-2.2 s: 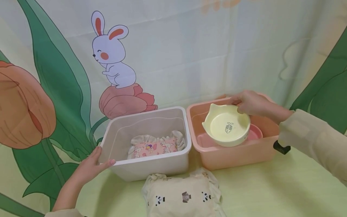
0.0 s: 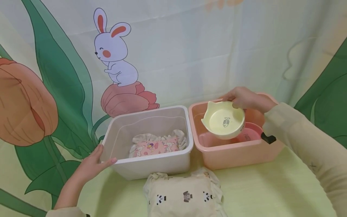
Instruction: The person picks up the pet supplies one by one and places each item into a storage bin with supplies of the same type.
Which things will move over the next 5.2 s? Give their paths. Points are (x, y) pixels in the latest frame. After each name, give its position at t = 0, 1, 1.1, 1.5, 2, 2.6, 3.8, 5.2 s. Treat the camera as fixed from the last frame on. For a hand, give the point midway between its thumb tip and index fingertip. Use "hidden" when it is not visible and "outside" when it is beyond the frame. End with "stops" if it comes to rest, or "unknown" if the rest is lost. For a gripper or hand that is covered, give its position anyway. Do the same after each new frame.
pale yellow cat-shaped pet bowl: (224, 119) (225, 119) (225, 119) (225, 118) (225, 118) (223, 118) (220, 121) (215, 127)
right hand: (217, 104) (217, 105) (218, 105) (218, 105) (217, 104) (217, 104) (214, 109) (211, 115)

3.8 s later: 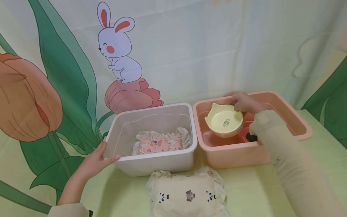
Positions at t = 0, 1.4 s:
pale yellow cat-shaped pet bowl: (224, 120) (220, 126)
right hand: (219, 107) (216, 113)

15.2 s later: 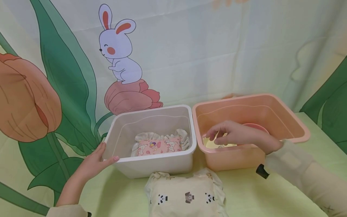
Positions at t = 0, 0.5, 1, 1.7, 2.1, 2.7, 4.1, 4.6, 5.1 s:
right hand: (201, 137) (201, 139) (201, 143) (200, 148) (200, 150) (199, 155) (198, 163) (197, 166) (195, 169)

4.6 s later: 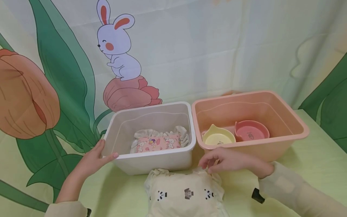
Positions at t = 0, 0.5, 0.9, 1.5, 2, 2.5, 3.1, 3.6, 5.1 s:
right hand: (196, 163) (195, 166) (194, 168) (194, 170) (193, 170) (192, 172) (190, 176) unknown

